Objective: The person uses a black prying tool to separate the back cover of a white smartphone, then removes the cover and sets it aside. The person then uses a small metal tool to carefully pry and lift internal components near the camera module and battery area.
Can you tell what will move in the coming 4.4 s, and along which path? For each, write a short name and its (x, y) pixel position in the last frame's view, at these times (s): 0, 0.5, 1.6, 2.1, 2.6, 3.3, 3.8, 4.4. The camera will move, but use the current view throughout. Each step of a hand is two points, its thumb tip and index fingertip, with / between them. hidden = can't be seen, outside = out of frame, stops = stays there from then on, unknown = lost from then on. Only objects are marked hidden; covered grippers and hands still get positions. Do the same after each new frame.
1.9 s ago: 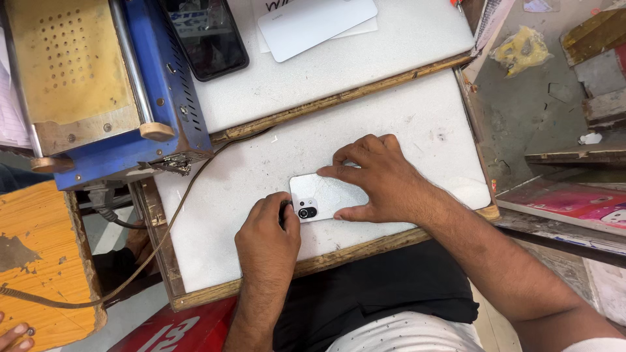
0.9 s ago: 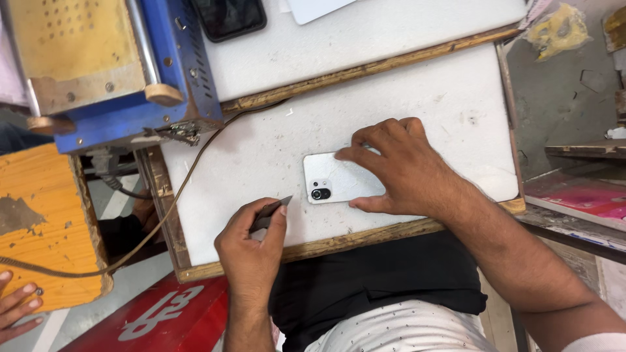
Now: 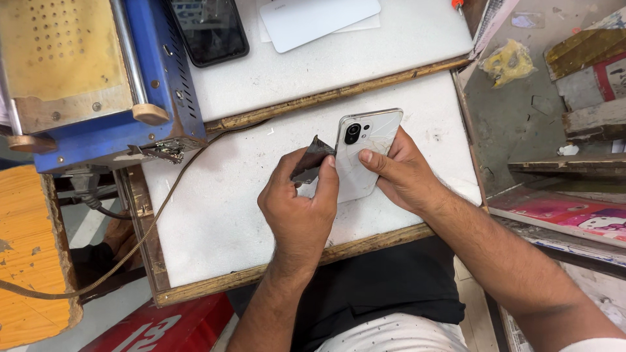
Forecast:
white smartphone: (364, 154) (363, 152) (367, 153) (362, 162) (356, 168) (352, 174) (352, 175) (355, 166)
phone back cover: (364, 154) (363, 152) (367, 153) (362, 162) (356, 168) (352, 174) (352, 175) (355, 166)
thin dark metal prying card: (312, 161) (318, 172) (322, 197) (326, 193) (317, 181) (338, 155) (368, 144) (312, 154)
square camera lens cover: (358, 132) (355, 129) (363, 128) (358, 143) (350, 159) (341, 167) (341, 166) (346, 149)
left hand: (329, 161)/(320, 152) (332, 162)/(323, 160) (332, 191)/(327, 182) (334, 178)/(327, 172) (335, 162)/(327, 159) (336, 163)/(341, 151) (338, 155)/(356, 138) (325, 169)/(319, 165)
right hand: (366, 152)/(358, 129) (368, 149)/(356, 129) (372, 147)/(362, 121) (365, 158)/(354, 144) (360, 172)/(351, 161) (357, 179)/(341, 165) (355, 179)/(337, 164) (368, 161)/(347, 143)

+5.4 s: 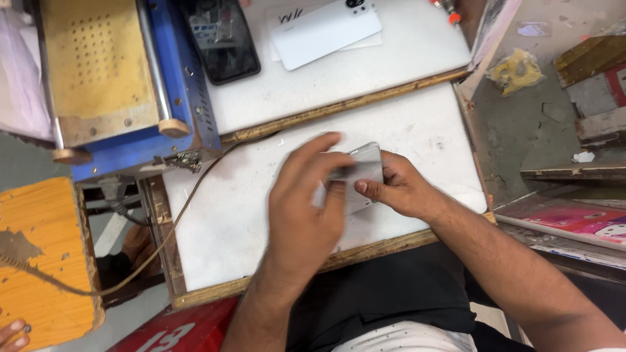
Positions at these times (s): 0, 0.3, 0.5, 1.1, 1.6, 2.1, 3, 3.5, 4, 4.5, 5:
white smartphone: (352, 178) (349, 180) (350, 177) (348, 176) (347, 179) (348, 179) (369, 168) (391, 167) (369, 180) (361, 185) (359, 182)
phone back cover: (352, 178) (349, 180) (350, 177) (348, 176) (347, 179) (350, 182) (376, 177) (399, 165) (372, 188) (364, 196) (364, 192)
thin dark metal prying card: (339, 175) (304, 175) (308, 172) (313, 168) (303, 183) (314, 172) (356, 185) (366, 199) (329, 212) (316, 236) (313, 235)
left hand: (338, 183)/(344, 166) (308, 186)/(304, 172) (310, 182)/(306, 170) (312, 172)/(308, 164) (314, 167)/(311, 164) (326, 180)/(318, 165) (359, 187)/(355, 174) (361, 210)/(355, 203) (331, 215)/(323, 205) (315, 240)/(310, 228) (307, 240)/(304, 228)
right hand: (358, 187)/(347, 175) (357, 186)/(344, 169) (359, 181)/(346, 162) (356, 182)/(349, 161) (355, 186)/(349, 164) (349, 191)/(368, 137) (356, 194)/(378, 150) (389, 169)/(417, 133) (390, 169)/(403, 159) (384, 176)/(392, 164) (381, 174)/(392, 162)

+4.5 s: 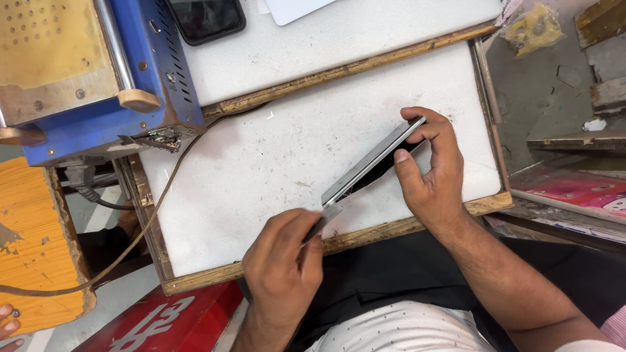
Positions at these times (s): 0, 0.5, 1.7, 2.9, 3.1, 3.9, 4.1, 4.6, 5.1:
white smartphone: (374, 160) (372, 158) (370, 155) (364, 151) (368, 158) (349, 145) (349, 147) (369, 176) (387, 161)
phone back cover: (377, 173) (375, 170) (376, 172) (378, 170) (381, 177) (309, 191) (304, 187) (318, 193) (264, 190)
thin dark metal prying card: (322, 220) (314, 220) (334, 202) (246, 163) stops
square camera lens cover: hidden hidden hidden (331, 186) (332, 188) (306, 131) (309, 128) (347, 137) (391, 119)
left hand: (320, 223)/(314, 210) (311, 222)/(307, 209) (331, 223)/(328, 208) (342, 208)/(341, 193) (332, 209)/(337, 194) (298, 191)/(249, 159) (297, 187)/(251, 147) (310, 183)/(280, 130) (270, 178)/(252, 127)
right hand: (401, 150)/(411, 137) (398, 149)/(410, 135) (401, 151)/(408, 129) (407, 137)/(418, 123) (413, 144)/(403, 116) (400, 170)/(392, 154) (394, 175)/(387, 154) (394, 185)/(370, 160) (393, 180)/(389, 146)

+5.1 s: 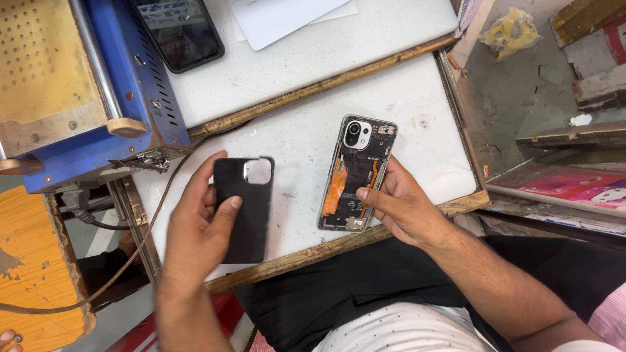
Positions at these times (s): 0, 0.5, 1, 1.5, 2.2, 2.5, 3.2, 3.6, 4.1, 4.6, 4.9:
white smartphone: (357, 174) (365, 184) (351, 195) (341, 199) (341, 200) (340, 200) (338, 197) (341, 199) (344, 196) (333, 201) (331, 201)
phone back cover: (242, 209) (213, 227) stops
square camera lens cover: (357, 135) (370, 159) (372, 176) (374, 179) (375, 177) (372, 176) (369, 182) (210, 190) (208, 202) stops
left hand: (243, 197)/(224, 151) (366, 228)/(348, 175) (332, 237)/(323, 175) (317, 244)/(294, 184) (323, 238)/(300, 182) (321, 237)/(300, 183) (333, 240)/(312, 191) (205, 200)/(199, 191) (310, 229)/(287, 189) (287, 224)/(277, 200) (283, 215)/(278, 198)
right hand: (363, 192)/(358, 160) (376, 190)/(359, 171) (394, 185)/(384, 162) (379, 195)/(354, 166) (382, 183)/(373, 166) (379, 190)/(369, 161) (372, 198)/(371, 188) (395, 163)/(390, 147) (389, 217)/(377, 166) (383, 219)/(368, 170) (382, 221)/(368, 172)

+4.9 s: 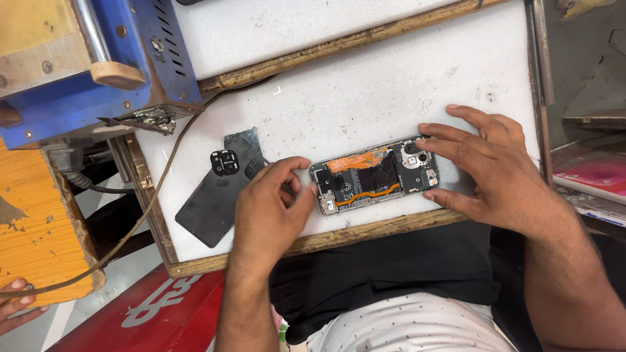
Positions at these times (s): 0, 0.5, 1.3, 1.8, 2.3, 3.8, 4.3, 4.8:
white smartphone: (373, 175) (374, 177) (383, 176) (380, 177) (379, 175) (336, 144) stops
left hand: (313, 185)/(307, 163) (315, 196)/(308, 166) (320, 182)/(314, 160) (315, 185)/(311, 167) (316, 192)/(314, 167) (380, 174)/(381, 167) stops
right hand: (426, 202)/(422, 144) (426, 202)/(422, 145) (434, 199)/(436, 140) (433, 199)/(433, 140) (434, 198)/(433, 142) (407, 165)/(406, 119) (409, 164)/(406, 117) (411, 160)/(407, 119)

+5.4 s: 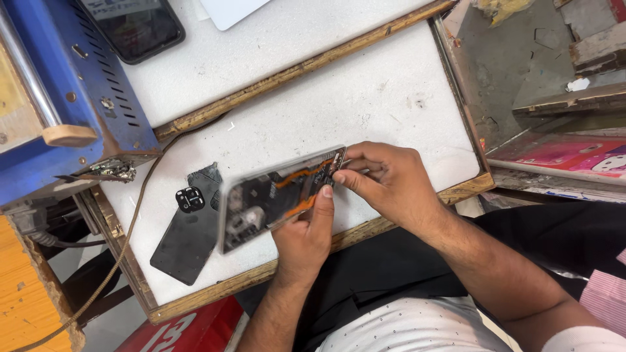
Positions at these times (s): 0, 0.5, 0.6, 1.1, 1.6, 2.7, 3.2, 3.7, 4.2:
white smartphone: (282, 197) (278, 198) (272, 194) (272, 184) (280, 173) (275, 175) (275, 180) (297, 204) (281, 200)
left hand: (327, 191)/(328, 183) (323, 190)/(322, 185) (321, 190)/(321, 187) (326, 196)/(325, 191) (325, 190)/(325, 191) (321, 198)/(325, 188) (324, 199)/(331, 188) (332, 203)/(333, 196) (326, 198)/(327, 189)
right hand: (340, 176)/(339, 163) (360, 166)/(355, 170) (382, 143)/(376, 151) (347, 168)/(337, 145) (349, 164)/(338, 144) (351, 163)/(332, 157) (366, 154)/(338, 149) (348, 166)/(348, 170) (402, 169)/(401, 175)

